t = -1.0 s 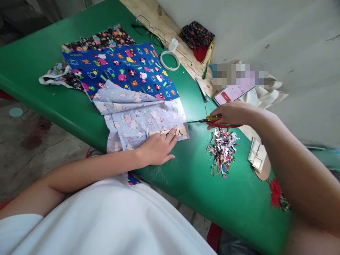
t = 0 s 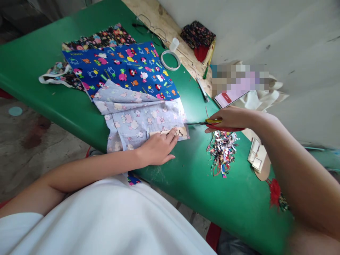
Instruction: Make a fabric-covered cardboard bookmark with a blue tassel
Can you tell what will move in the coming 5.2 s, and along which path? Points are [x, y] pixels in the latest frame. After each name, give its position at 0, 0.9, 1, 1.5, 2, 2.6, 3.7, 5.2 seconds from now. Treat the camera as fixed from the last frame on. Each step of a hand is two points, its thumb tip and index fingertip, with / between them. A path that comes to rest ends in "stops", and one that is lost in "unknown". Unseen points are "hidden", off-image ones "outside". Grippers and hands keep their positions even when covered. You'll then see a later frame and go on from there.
red and yellow handled scissors: [211, 123] [210, 122] [210, 122] [208, 122] [207, 123] [207, 122] [205, 123] [203, 124]
right hand: [203, 131]/[212, 128] [203, 130]/[209, 126] [203, 130]/[208, 125] [201, 130]/[205, 124] [200, 130]/[205, 126] [200, 129]/[207, 125] [199, 132]/[209, 128] [194, 128]/[207, 129]

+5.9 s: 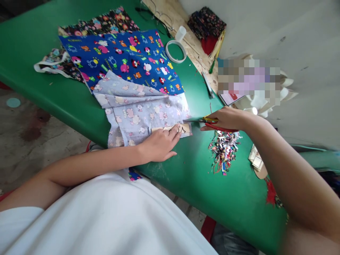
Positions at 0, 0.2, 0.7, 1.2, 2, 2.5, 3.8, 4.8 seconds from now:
red and yellow handled scissors: [206, 121] [205, 120] [202, 120] [202, 121] [202, 120] [200, 120] [198, 121] [197, 121]
right hand: [199, 128]/[212, 127] [198, 128]/[211, 125] [196, 127]/[209, 125] [196, 128]/[209, 124] [196, 126]/[206, 123] [198, 125]/[208, 124] [191, 126]/[205, 126] [191, 130]/[202, 124]

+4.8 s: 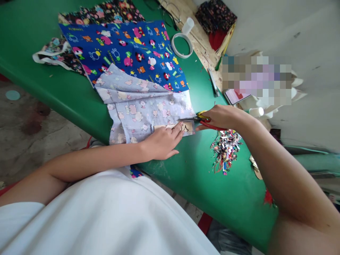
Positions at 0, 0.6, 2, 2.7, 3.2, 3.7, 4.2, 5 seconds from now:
red and yellow handled scissors: [201, 120] [200, 119] [199, 119] [197, 120] [196, 119] [195, 119] stops
right hand: [194, 128]/[206, 123] [193, 126]/[207, 124] [192, 122]/[207, 123] [189, 125]/[203, 122] [190, 124]/[204, 121] [189, 123]/[203, 121] [190, 122]/[200, 120] [188, 126]/[200, 121]

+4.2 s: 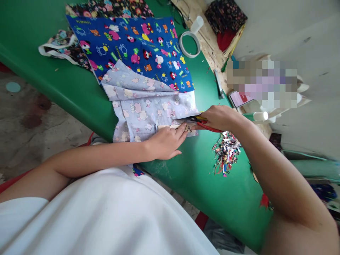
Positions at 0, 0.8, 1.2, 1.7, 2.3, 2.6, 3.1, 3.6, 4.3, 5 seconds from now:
red and yellow handled scissors: [198, 120] [196, 120] [195, 120] [195, 119] [194, 119] [194, 119] [192, 120] [192, 120] stops

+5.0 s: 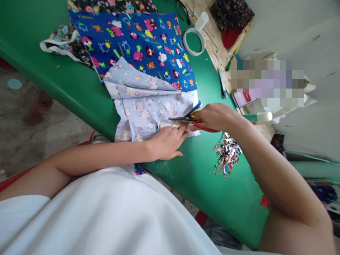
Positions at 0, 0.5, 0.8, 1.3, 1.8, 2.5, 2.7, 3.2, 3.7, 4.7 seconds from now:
red and yellow handled scissors: [191, 119] [191, 119] [190, 119] [189, 119] [187, 119] [186, 118] [186, 117] [185, 117] [184, 117] [182, 117]
right hand: [192, 122]/[200, 120] [190, 120]/[198, 120] [190, 120]/[197, 120] [190, 120]/[199, 120] [187, 121]/[196, 120] [190, 118]/[195, 118] [185, 120]/[193, 117] [183, 122]/[194, 116] [182, 118]/[192, 116] [185, 116]/[192, 117]

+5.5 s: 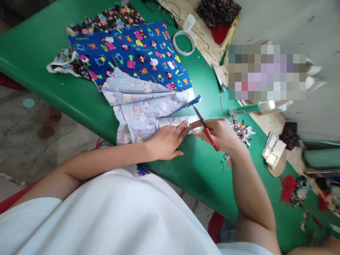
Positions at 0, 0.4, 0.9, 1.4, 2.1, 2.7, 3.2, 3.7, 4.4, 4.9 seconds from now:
red and yellow handled scissors: [190, 127] [196, 133] [198, 130] [174, 157] [170, 154] [170, 153] [168, 151] [166, 149] stops
left hand: [182, 152]/[188, 128] [180, 151]/[183, 131] [166, 155]/[171, 134] [145, 140]/[151, 125] [144, 138]/[148, 126] stops

